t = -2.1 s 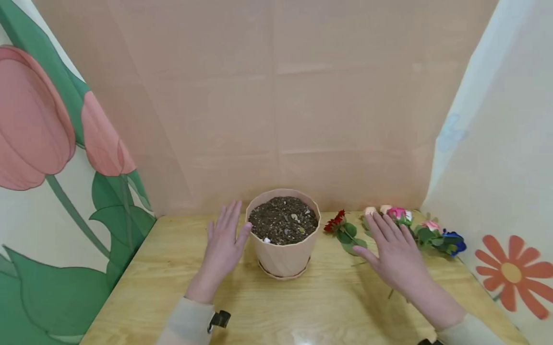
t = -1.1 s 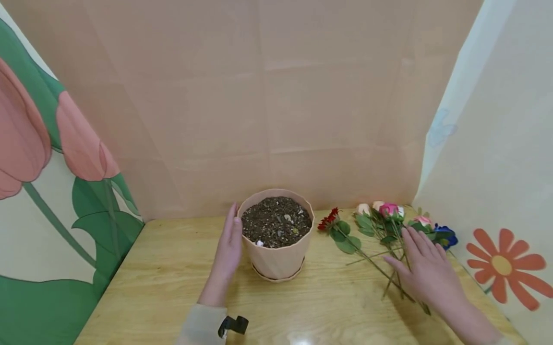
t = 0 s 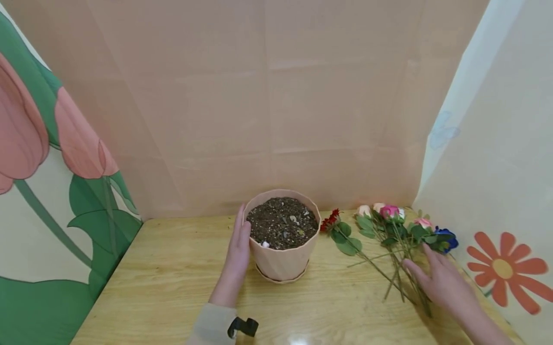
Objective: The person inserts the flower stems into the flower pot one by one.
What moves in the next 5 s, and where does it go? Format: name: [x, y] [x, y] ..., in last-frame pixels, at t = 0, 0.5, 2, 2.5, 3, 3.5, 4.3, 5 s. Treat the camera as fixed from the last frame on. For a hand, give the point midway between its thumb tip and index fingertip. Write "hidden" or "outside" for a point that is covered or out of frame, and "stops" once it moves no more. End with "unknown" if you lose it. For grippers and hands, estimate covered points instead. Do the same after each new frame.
blue rose: [442, 241] [442, 241] [437, 240] [435, 236] [433, 238] [433, 239] [434, 222] [417, 188]
right hand: [427, 250] [432, 249] [425, 250] [429, 253] [423, 256] [422, 257] [428, 241] [410, 215]

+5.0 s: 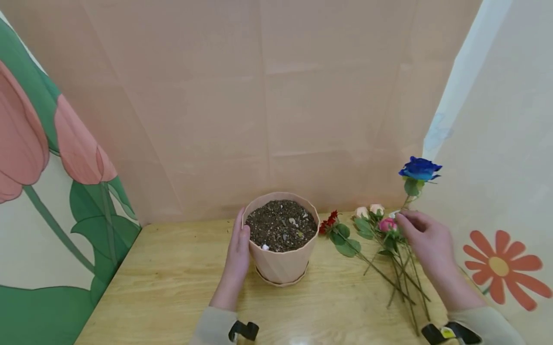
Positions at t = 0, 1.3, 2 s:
blue rose: [413, 189] [370, 132] [331, 114]
right hand: [407, 215] [364, 167] [329, 150]

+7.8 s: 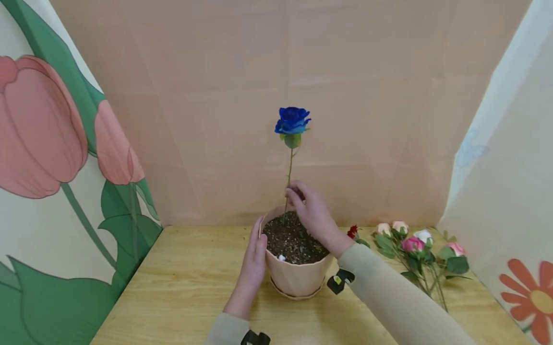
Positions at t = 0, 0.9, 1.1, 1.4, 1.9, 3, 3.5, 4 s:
blue rose: [292, 146] [280, 151] [273, 158] [272, 161] [273, 163] [250, 167] stops
right hand: [297, 192] [291, 198] [289, 204] [288, 208] [288, 209] [288, 203] [320, 197] [359, 212]

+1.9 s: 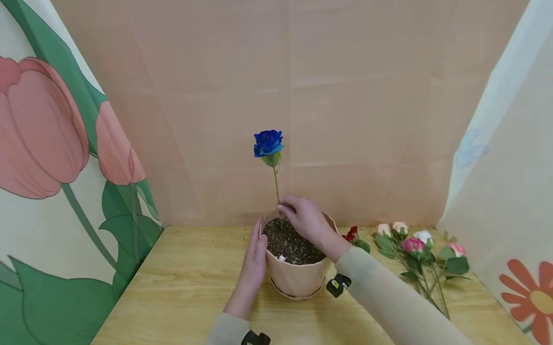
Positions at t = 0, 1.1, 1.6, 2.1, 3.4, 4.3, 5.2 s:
blue rose: [273, 164] [250, 168] stops
red gerbera flower: [359, 244] [359, 244] [359, 244] [359, 244] [359, 244] [360, 264] [358, 248]
right hand: [289, 209] [289, 203] [320, 197] [359, 212] [396, 277] [398, 285] [396, 274]

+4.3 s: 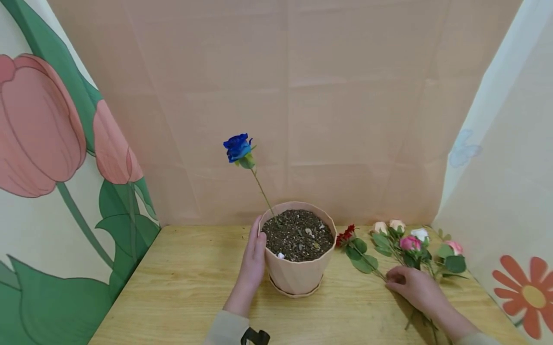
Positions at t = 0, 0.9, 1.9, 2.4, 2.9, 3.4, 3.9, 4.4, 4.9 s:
red gerbera flower: [361, 255] [361, 239] [379, 194] [376, 167] [350, 152] [326, 156] [308, 162] [300, 160] [294, 169]
right hand: [395, 281] [393, 271] [387, 230] [375, 206] [345, 191] [323, 190] [308, 194] [302, 192] [298, 201]

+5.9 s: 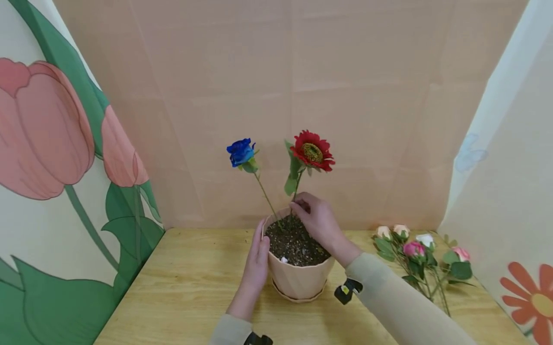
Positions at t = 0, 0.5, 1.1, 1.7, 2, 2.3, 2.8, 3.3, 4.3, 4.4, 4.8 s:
red gerbera flower: [299, 175] [295, 175] [292, 177] [289, 177] [289, 177] [289, 177] [291, 173] [283, 178] [275, 176] stops
right hand: [301, 205] [300, 207] [298, 210] [296, 209] [296, 208] [296, 207] [297, 206] [295, 213] [306, 207] [313, 208] [352, 217]

